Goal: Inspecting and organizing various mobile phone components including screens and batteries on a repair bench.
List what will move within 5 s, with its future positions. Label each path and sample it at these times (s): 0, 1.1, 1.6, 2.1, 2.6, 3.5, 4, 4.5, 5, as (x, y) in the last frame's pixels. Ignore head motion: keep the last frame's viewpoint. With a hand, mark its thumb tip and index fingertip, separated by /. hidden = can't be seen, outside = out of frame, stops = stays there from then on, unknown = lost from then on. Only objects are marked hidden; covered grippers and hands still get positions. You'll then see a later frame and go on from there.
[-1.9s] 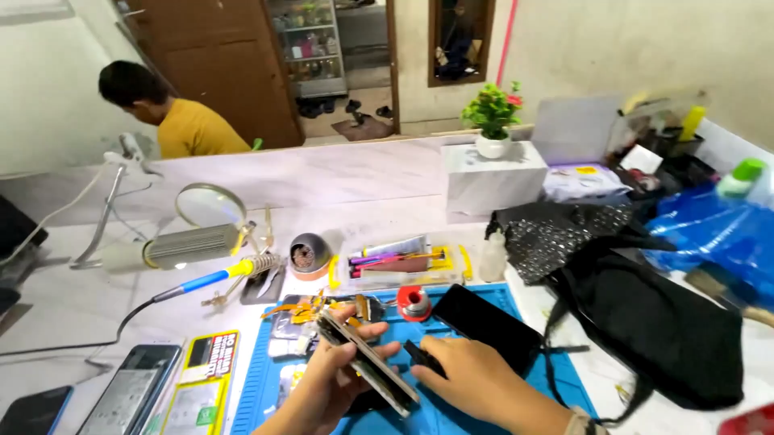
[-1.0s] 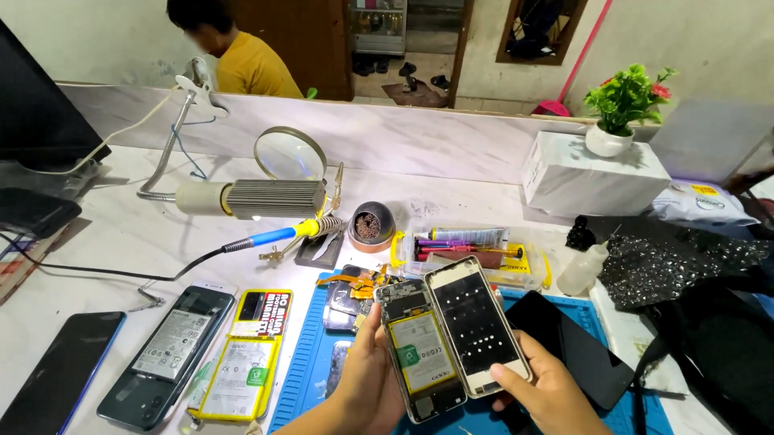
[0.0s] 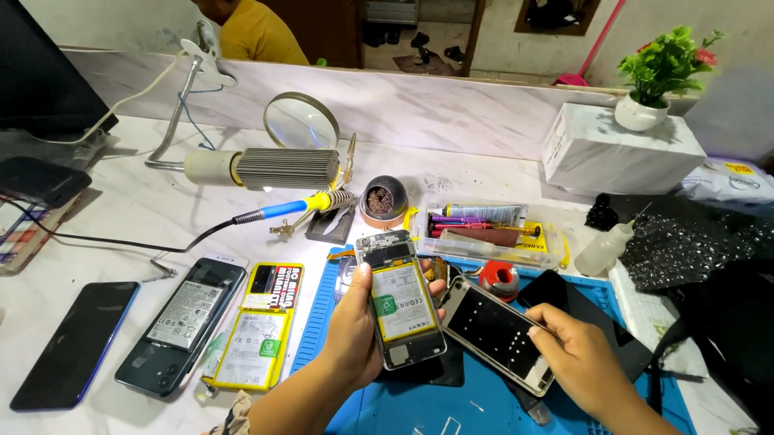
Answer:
opened phone body with yellow-edged battery: (400, 300) (421, 338) (433, 352) (460, 364) (452, 359) (489, 355) (496, 355) (490, 355) (488, 357)
gold phone back cover with black lining: (498, 335) (521, 335) stops
metal SIM ejector pin: (451, 425) (483, 399) (530, 345) hidden hidden hidden hidden hidden hidden
left hand: (366, 265)/(422, 261) (393, 288)/(453, 301) (448, 331)/(442, 317) (475, 366)/(483, 352) (466, 352)/(467, 333) (446, 332)/(444, 319) (448, 372)/(450, 368) (437, 360)/(442, 359) (435, 359)/(437, 357)
right hand: (534, 328)/(518, 337) (482, 392)/(474, 388) (505, 358)/(494, 320) (483, 370)/(494, 370) (467, 380)/(450, 345) (498, 342)/(479, 320) (512, 342)/(500, 331) (510, 345)/(494, 336) (525, 336)/(494, 334)

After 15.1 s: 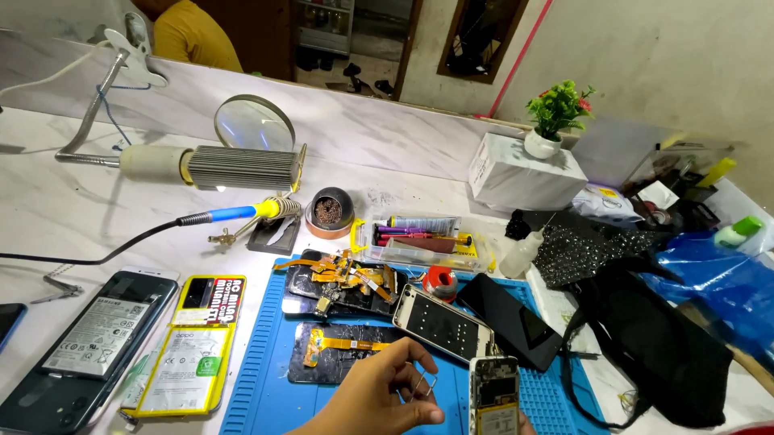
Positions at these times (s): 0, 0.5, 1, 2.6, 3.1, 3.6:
opened phone body with yellow-edged battery: hidden hidden (471, 428) (468, 434) (460, 431) (433, 395)
metal SIM ejector pin: (423, 387) (448, 391) (444, 400) hidden hidden hidden
left hand: (445, 415)/(433, 374) (445, 393)/(447, 380) (436, 394)/(444, 394) (438, 424)/(431, 392) (440, 432)/(435, 406) (408, 359)/(425, 360)

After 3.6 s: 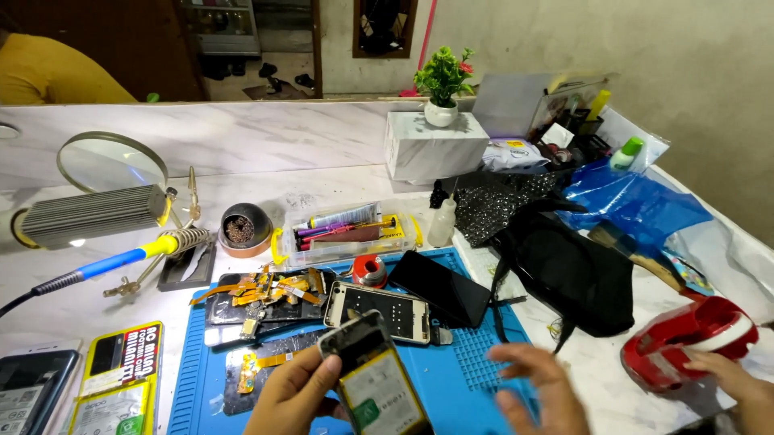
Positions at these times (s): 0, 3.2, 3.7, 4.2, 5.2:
opened phone body with yellow-edged battery: (375, 384) (354, 402) stops
blue smartphone with intact screen: hidden (177, 371) (296, 346) (320, 339) (363, 329)
left hand: (339, 359)/(361, 353) (125, 398)/(184, 327) (206, 309)/(319, 290) (255, 325)/(269, 262) (299, 337)/(307, 286)

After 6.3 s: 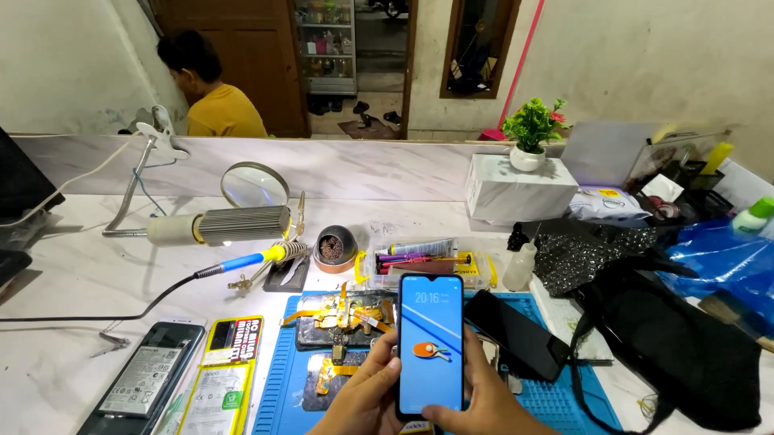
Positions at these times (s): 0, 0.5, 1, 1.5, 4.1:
left hand: (399, 357)/(411, 327) (405, 369)/(414, 336) (397, 361)/(408, 326) (416, 378)/(424, 339) (389, 369)/(397, 351)
right hand: (421, 404)/(445, 317) (479, 341)/(463, 320) (448, 374)/(446, 318) (418, 408)/(443, 318) unknown

